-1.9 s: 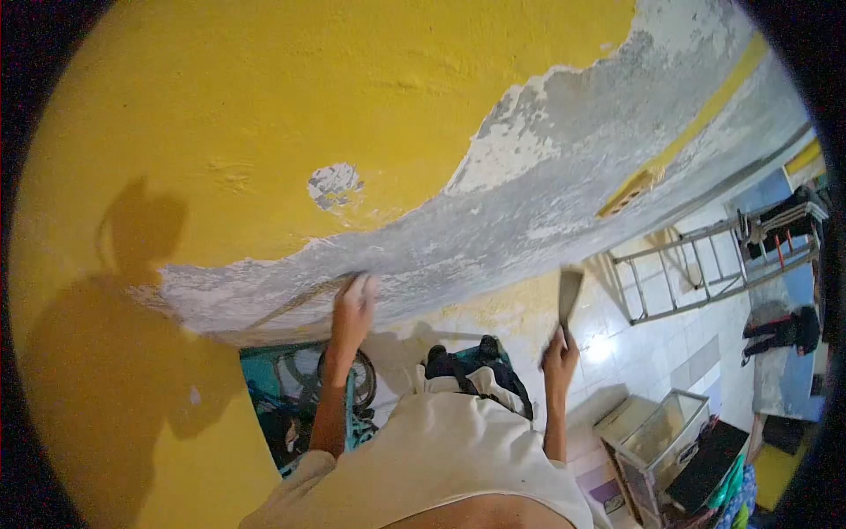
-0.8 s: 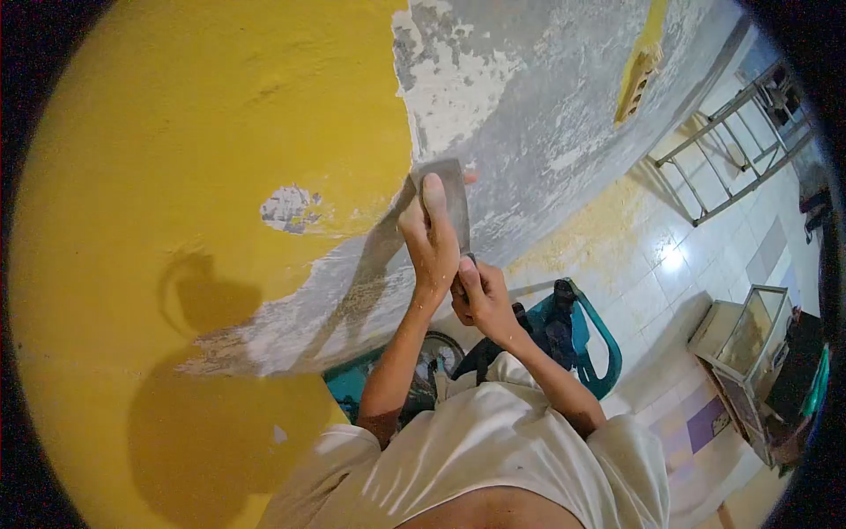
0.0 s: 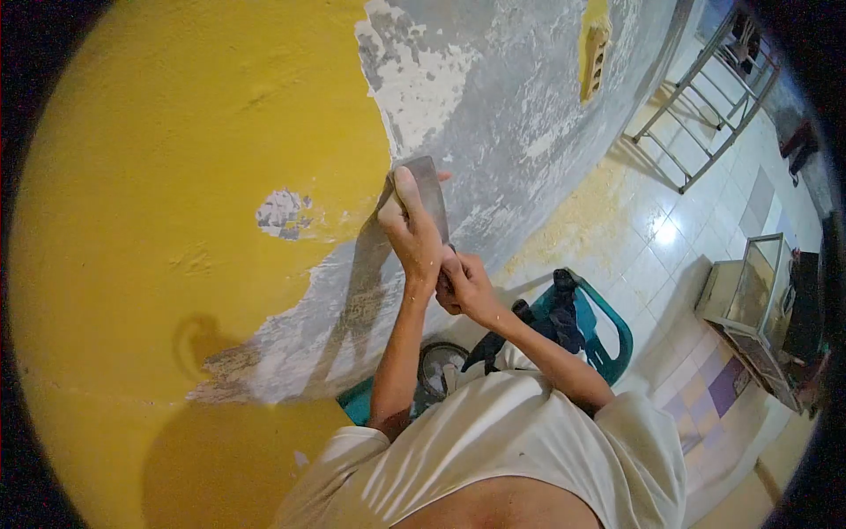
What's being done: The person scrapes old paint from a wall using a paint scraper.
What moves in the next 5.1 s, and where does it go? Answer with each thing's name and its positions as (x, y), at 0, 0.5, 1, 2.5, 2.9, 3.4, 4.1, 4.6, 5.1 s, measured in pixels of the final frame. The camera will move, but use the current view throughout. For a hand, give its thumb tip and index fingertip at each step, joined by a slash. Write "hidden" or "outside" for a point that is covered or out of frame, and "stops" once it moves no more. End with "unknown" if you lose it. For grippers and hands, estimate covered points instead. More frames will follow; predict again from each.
metal paint scraper with black handle: (436, 218) (438, 224) (416, 207) (445, 188) (440, 169) (455, 153) (447, 163) (437, 129) (445, 117)
left hand: (405, 173)/(440, 180) (401, 174)/(436, 180) (370, 155)/(411, 157) (400, 131)/(445, 145) (383, 111)/(414, 133) (406, 123)/(434, 139) (373, 103)/(427, 114) (368, 71)/(392, 120) (382, 61)/(430, 76)
right hand: (449, 252)/(447, 284) (446, 248)/(442, 283) (430, 241)/(427, 283) (453, 226)/(448, 267) (454, 201)/(452, 249) (466, 194)/(464, 244) (468, 192)/(462, 240) (462, 160)/(460, 220) (462, 151)/(463, 216)

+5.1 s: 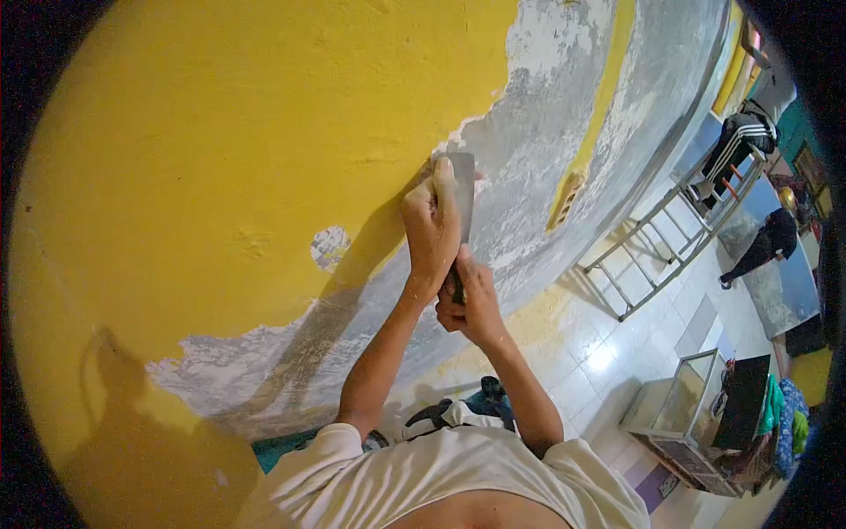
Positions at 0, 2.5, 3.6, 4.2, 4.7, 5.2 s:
metal paint scraper with black handle: (465, 222) (525, 320) (421, 319) (383, 335) (378, 337) (371, 341)
left hand: (446, 174)/(463, 192) (417, 410)/(411, 402) (409, 293)/(412, 302) (377, 303)/(378, 311) (373, 298)/(377, 309) (362, 299)/(358, 321)
right hand: (469, 246)/(454, 289) (524, 334)/(536, 340) (424, 332)/(413, 346) (379, 358)/(366, 377) (368, 363)/(354, 379) (366, 366)/(350, 379)

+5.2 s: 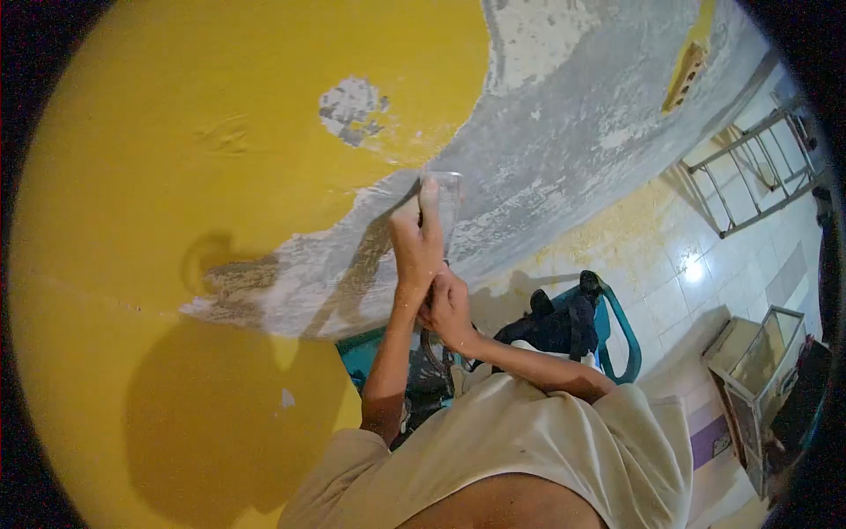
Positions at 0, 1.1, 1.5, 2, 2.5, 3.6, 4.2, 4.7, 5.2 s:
metal paint scraper with black handle: (447, 238) (450, 237) (458, 223) (467, 211) (472, 215) (467, 223) (468, 230) (484, 208) (496, 201)
left hand: (429, 182)/(428, 212) (427, 178)/(428, 209) (438, 168)/(437, 198) (445, 153)/(446, 182) (448, 152)/(449, 188) (462, 168)/(481, 179) (462, 164)/(487, 179) (473, 143)/(500, 166) (475, 138)/(501, 157)
right hand: (441, 271)/(422, 287) (447, 265)/(429, 276) (448, 264)/(433, 276) (459, 247)/(438, 275) (464, 248)/(445, 276) (464, 252)/(444, 291) (466, 252)/(444, 288) (475, 236)/(449, 268) (488, 232)/(464, 263)

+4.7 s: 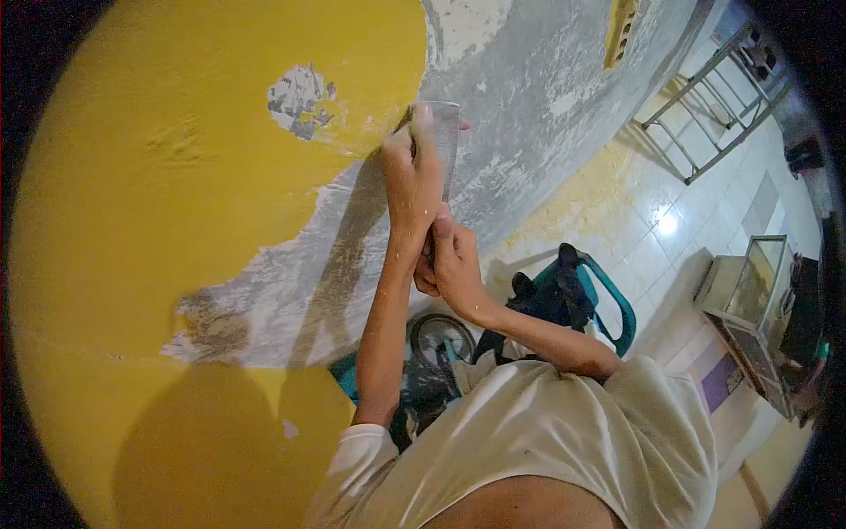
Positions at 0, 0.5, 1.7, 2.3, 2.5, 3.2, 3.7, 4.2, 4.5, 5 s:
metal paint scraper with black handle: (447, 183) (457, 174) (542, 164) (637, 161) (653, 131) (618, 128) (486, 177) (459, 164) (465, 160) (466, 182)
left hand: (424, 119)/(455, 139) (426, 113)/(455, 130) (492, 174)/(475, 145) (524, 125)/(481, 84) (531, 108)/(515, 68) (545, 144)/(545, 112) (451, 130)/(471, 138) (431, 109)/(460, 122) (429, 101)/(460, 119) (433, 120)/(462, 134)
right hand: (444, 214)/(424, 253) (456, 207)/(438, 246) (551, 175)/(543, 214) (637, 171)/(628, 202) (647, 145)/(647, 173) (621, 149)/(623, 160) (499, 207)/(486, 214) (468, 200)/(451, 231) (471, 198)/(454, 234) (472, 197)/(463, 234)

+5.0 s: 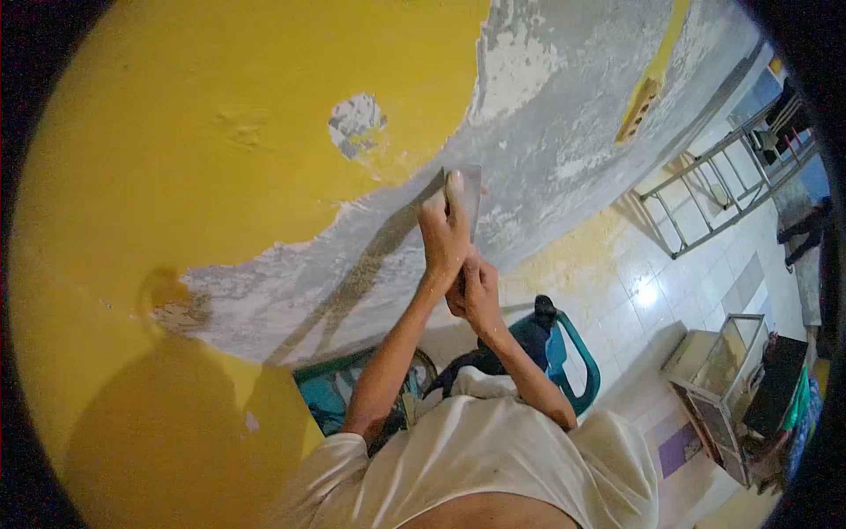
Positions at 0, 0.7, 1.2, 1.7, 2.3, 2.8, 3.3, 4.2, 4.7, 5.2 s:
metal paint scraper with black handle: (472, 227) (476, 212) (483, 209) (485, 202) (621, 271) (606, 246) (603, 178) (453, 202) (416, 179) (416, 175)
left hand: (458, 168)/(477, 184) (463, 152)/(478, 176) (475, 142)/(488, 166) (476, 148)/(493, 166) (495, 322)/(496, 313) (415, 224)/(404, 198) (299, 133)/(247, 125) (417, 203)/(440, 201) (363, 144)/(420, 146) (346, 128)/(414, 125)
right hand: (474, 242)/(459, 273) (472, 240)/(449, 267) (481, 227)/(456, 255) (481, 229)/(457, 259) (604, 283)/(601, 309) (594, 265)/(597, 262) (601, 198)/(601, 192) (488, 241)/(475, 219) (440, 233)/(431, 210) (438, 224)/(430, 203)

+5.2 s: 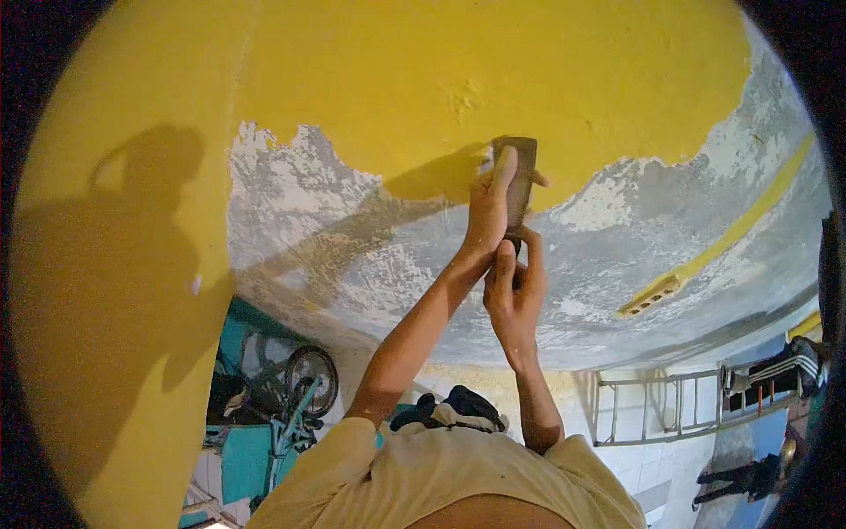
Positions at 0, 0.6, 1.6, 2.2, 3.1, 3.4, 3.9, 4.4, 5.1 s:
metal paint scraper with black handle: (516, 212) (575, 342) (526, 221) (508, 214) (523, 231) (521, 232) (511, 220) (512, 214) (504, 218)
left hand: (506, 155)/(534, 187) (484, 169)/(480, 136) (503, 172)/(535, 196) (477, 172)/(508, 188) (501, 179)/(526, 202) (500, 166)/(522, 195) (484, 159)/(512, 188) (483, 150)/(512, 172) (485, 161)/(503, 184)
right hand: (506, 247)/(506, 235) (571, 358)/(566, 354) (519, 266)/(524, 265) (513, 254)/(518, 248) (514, 268)/(519, 265) (509, 266)/(515, 266) (504, 262)/(508, 262) (503, 250)/(506, 253) (495, 260)/(491, 266)

